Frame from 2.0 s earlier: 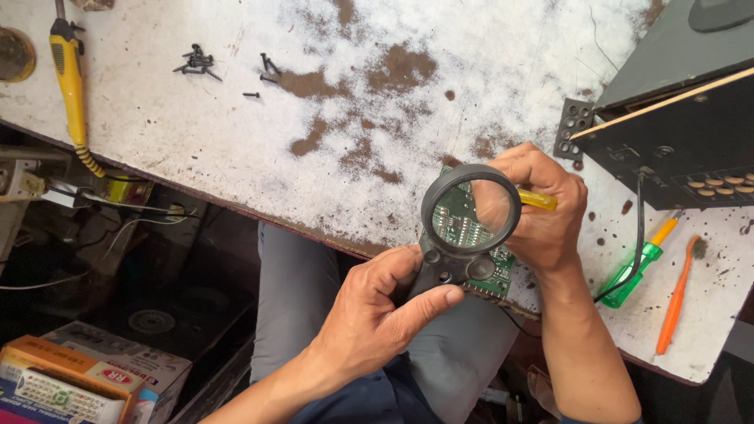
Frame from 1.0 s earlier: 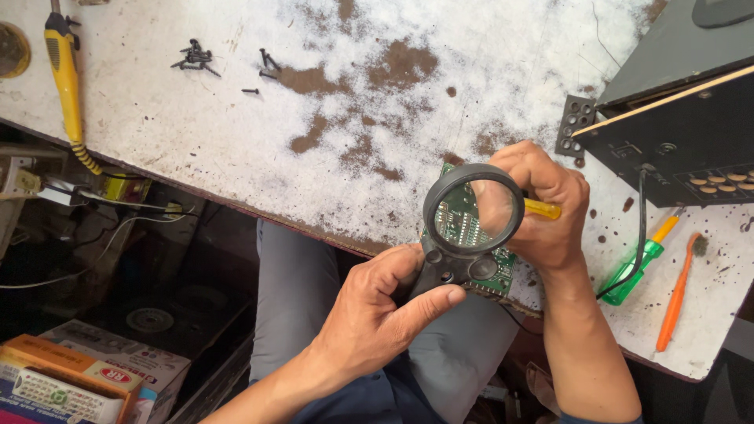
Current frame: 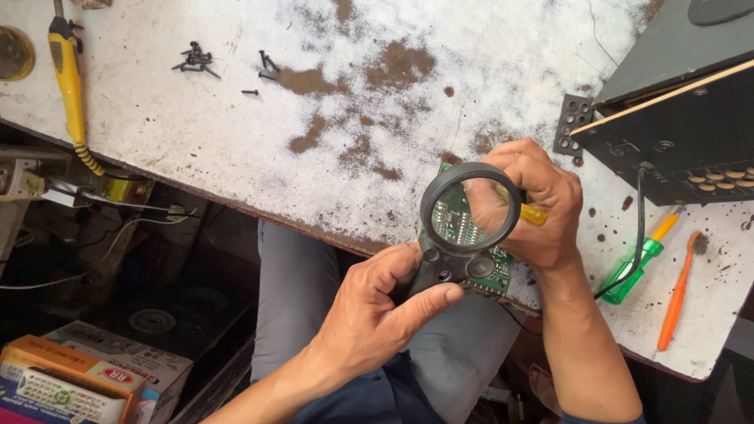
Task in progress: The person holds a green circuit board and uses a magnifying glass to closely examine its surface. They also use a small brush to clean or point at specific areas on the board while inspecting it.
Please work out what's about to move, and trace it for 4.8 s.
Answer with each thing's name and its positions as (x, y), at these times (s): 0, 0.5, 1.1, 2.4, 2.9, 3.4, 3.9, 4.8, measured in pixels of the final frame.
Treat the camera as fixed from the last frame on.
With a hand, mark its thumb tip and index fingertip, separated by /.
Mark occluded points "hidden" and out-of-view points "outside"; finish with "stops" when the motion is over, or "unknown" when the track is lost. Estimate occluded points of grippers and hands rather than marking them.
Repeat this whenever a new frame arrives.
left hand: (455, 295)/(437, 283) (455, 294)/(438, 281) (455, 293)/(431, 285) (456, 294)/(422, 290) (454, 295)/(432, 282) stops

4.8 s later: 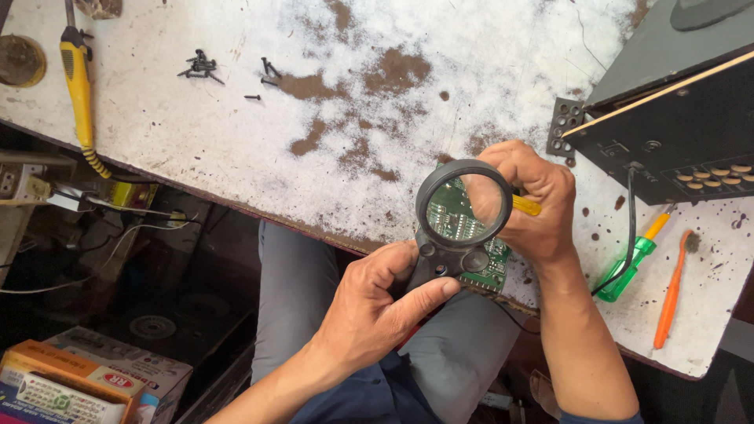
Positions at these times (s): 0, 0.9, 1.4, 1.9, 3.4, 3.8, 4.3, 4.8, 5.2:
black magnifying glass: (458, 221) (459, 222) (460, 221) (462, 224) (470, 239) (466, 228) (470, 224) (476, 225) (482, 232)
green circuit board: (465, 227) (466, 228) (467, 228) (468, 230) (478, 241) (477, 235) (482, 235) (487, 238) (490, 237)
small yellow screwdriver: (518, 203) (519, 203) (519, 208) (521, 200) (552, 226) (578, 223) (582, 241) (607, 254) (733, 344)
orange toothbrush: (675, 289) (675, 289) (675, 289) (675, 289) (502, 203) (520, 195) (529, 217) (553, 202) (725, 296)
left hand: (451, 288)/(429, 279) (451, 288)/(422, 283) (452, 288)/(429, 279) (455, 290)/(429, 282) (458, 302)/(457, 272) (456, 289)/(451, 273) (462, 287)/(452, 267) (467, 291)/(453, 267) (471, 296)/(452, 281)
right hand: (472, 181)/(491, 197) (473, 183)/(493, 197) (472, 186)/(491, 200) (479, 179)/(498, 195) (516, 210)/(523, 211) (519, 210)/(528, 218) (521, 209)/(535, 223) (559, 212)/(567, 223) (703, 318)/(703, 313)

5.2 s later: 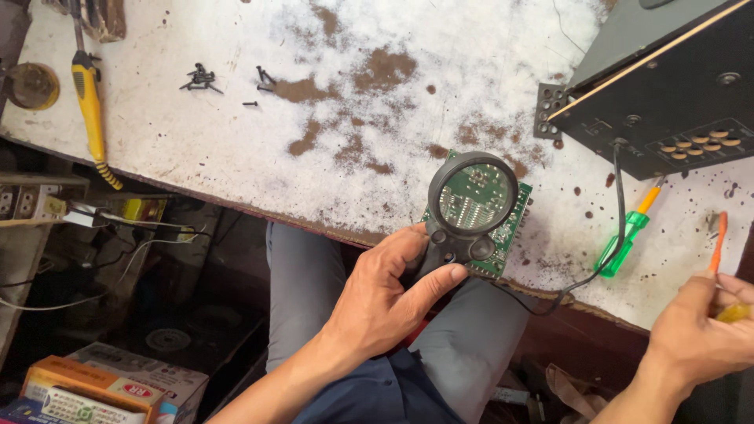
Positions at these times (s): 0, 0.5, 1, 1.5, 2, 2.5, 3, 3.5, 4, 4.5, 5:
black magnifying glass: (467, 211) (482, 220) (485, 217) (497, 229) (500, 225) stops
small yellow screwdriver: (733, 313) (728, 305) (665, 231) (599, 184) (575, 193) (554, 203) (551, 190) (558, 176) (561, 177) (560, 182) (559, 184)
orange toothbrush: (715, 261) (697, 264) stops
left hand: (459, 273)/(441, 261) (471, 282)/(425, 279) (474, 280)/(426, 278) (483, 293)/(451, 275) (487, 287)/(452, 272) (487, 284)/(452, 271) (485, 283)/(454, 267) (479, 283)/(439, 276) (480, 285)/(434, 281) (486, 284)/(444, 277) (485, 284)/(446, 273)
right hand: (701, 290)/(701, 285) (746, 306)/(707, 285) (630, 213)/(646, 218) (573, 178)/(583, 167) (547, 185)/(561, 176) (519, 187)/(529, 181) (514, 178)/(524, 174) (513, 177)/(532, 167) (514, 179)/(535, 167) (513, 181)/(533, 169) (514, 182)/(531, 170)

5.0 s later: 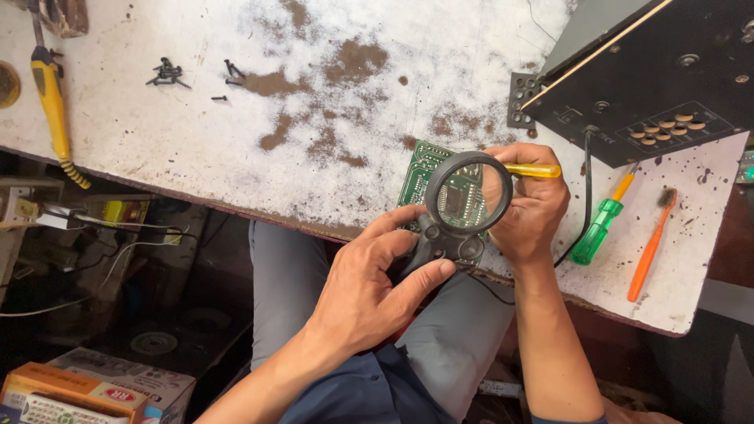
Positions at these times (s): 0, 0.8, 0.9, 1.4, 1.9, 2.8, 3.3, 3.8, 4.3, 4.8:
black magnifying glass: (462, 208) (459, 208) (459, 209) (457, 206) (460, 208) (464, 227) stops
small yellow screwdriver: (525, 170) (524, 171) (523, 171) (520, 174) (524, 171) (683, 282) (645, 285) (561, 247) (606, 245) (679, 276)
orange toothbrush: (652, 245) (652, 245) (652, 245) (652, 245) (652, 245) (659, 249) (589, 230) (494, 202) (548, 192) (660, 231)
left hand: (450, 269)/(415, 261) (446, 270)/(407, 267) (449, 269)/(415, 260) (443, 270)/(412, 258) (445, 271)/(410, 260) (443, 286)/(432, 257) (442, 287)/(425, 257) (440, 284)/(432, 257) (439, 283)/(430, 258) (447, 286)/(426, 261)
right hand: (483, 169)/(499, 157) (479, 169)/(496, 158) (481, 167)/(493, 157) (475, 169)/(489, 162) (483, 169)/(497, 160) (659, 282)/(667, 282) (596, 265)/(620, 241) (523, 216)/(522, 206) (564, 214)/(563, 204) (662, 257)/(673, 250)

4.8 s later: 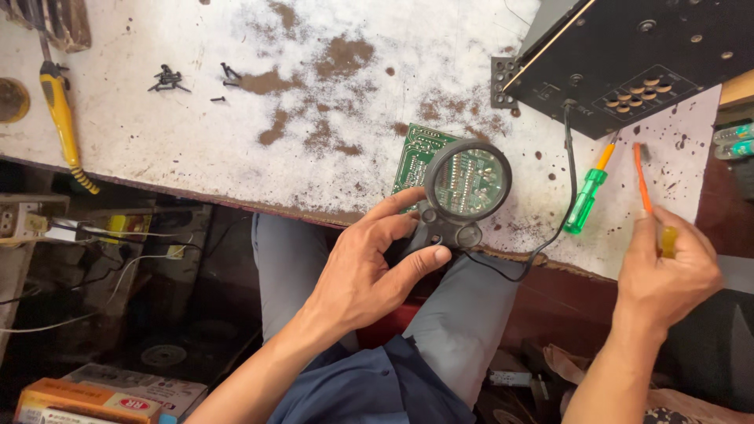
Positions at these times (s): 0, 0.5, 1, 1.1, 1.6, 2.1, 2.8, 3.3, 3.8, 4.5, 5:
black magnifying glass: (461, 198) (472, 187) stops
green circuit board: (442, 180) (442, 175) (435, 169) stops
small yellow screwdriver: (668, 240) (649, 222) (538, 155) (531, 160) (531, 168) (527, 176) stops
orange toothbrush: (644, 196) (622, 170) stops
left hand: (444, 256)/(424, 237) (465, 245)/(431, 247) (461, 249)/(440, 241) (461, 248)/(436, 241) (463, 243)/(445, 234) (465, 241)/(443, 238) (464, 243)/(440, 237) (461, 245)/(434, 239) (463, 243)/(436, 236) (465, 244)/(437, 238) (465, 245)/(443, 236)
right hand: (650, 223)/(660, 216) (678, 226)/(615, 219) (499, 154)/(524, 140) (495, 154)/(517, 146) (492, 155)/(504, 156) (479, 155)/(492, 158) (477, 162)/(491, 159) (474, 161)/(487, 154) (474, 165)/(491, 159) (478, 160)/(494, 155) (477, 158)/(489, 157)

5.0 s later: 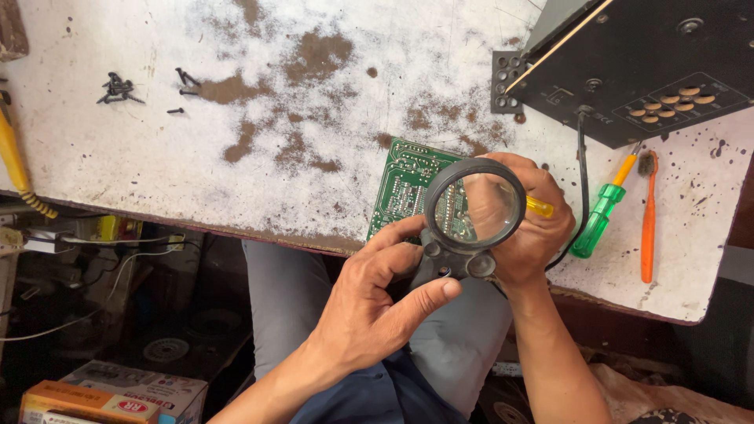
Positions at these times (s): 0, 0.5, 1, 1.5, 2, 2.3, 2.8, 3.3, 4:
small yellow screwdriver: (531, 204) (533, 203) (534, 204) (531, 203) (526, 205) (528, 205) (533, 205) (530, 207) (716, 259)
left hand: (457, 293)/(433, 275) (454, 292)/(427, 280) (456, 292)/(426, 280) (455, 290)/(423, 280) (454, 291)/(425, 281) (456, 291)/(421, 283) (455, 293)/(428, 279) (456, 292)/(423, 286) (453, 292)/(412, 292)
right hand: (474, 180)/(489, 178) (474, 187)/(493, 182) (477, 180)/(491, 186) (472, 183)/(494, 182) (468, 182)/(491, 184) (472, 183)/(494, 185) (478, 182)/(496, 184) (472, 184)/(492, 183) (679, 239)/(678, 229)

